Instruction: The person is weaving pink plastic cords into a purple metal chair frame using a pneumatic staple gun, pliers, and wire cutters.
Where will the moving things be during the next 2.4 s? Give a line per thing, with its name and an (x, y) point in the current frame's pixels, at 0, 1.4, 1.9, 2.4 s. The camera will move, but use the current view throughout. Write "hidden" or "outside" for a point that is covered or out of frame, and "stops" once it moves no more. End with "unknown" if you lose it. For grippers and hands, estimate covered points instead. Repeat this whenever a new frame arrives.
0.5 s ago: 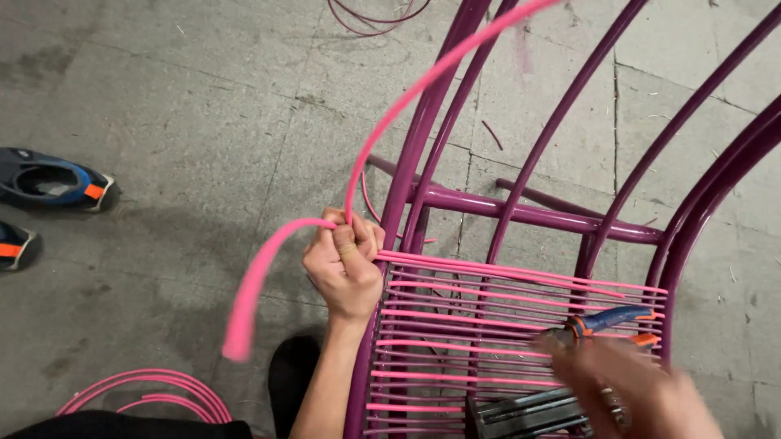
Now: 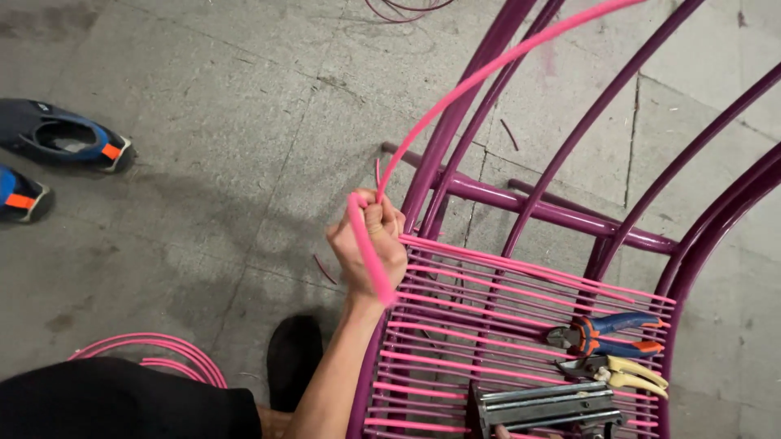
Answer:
grey pneumatic staple gun: (545, 412) hidden hidden (525, 287)

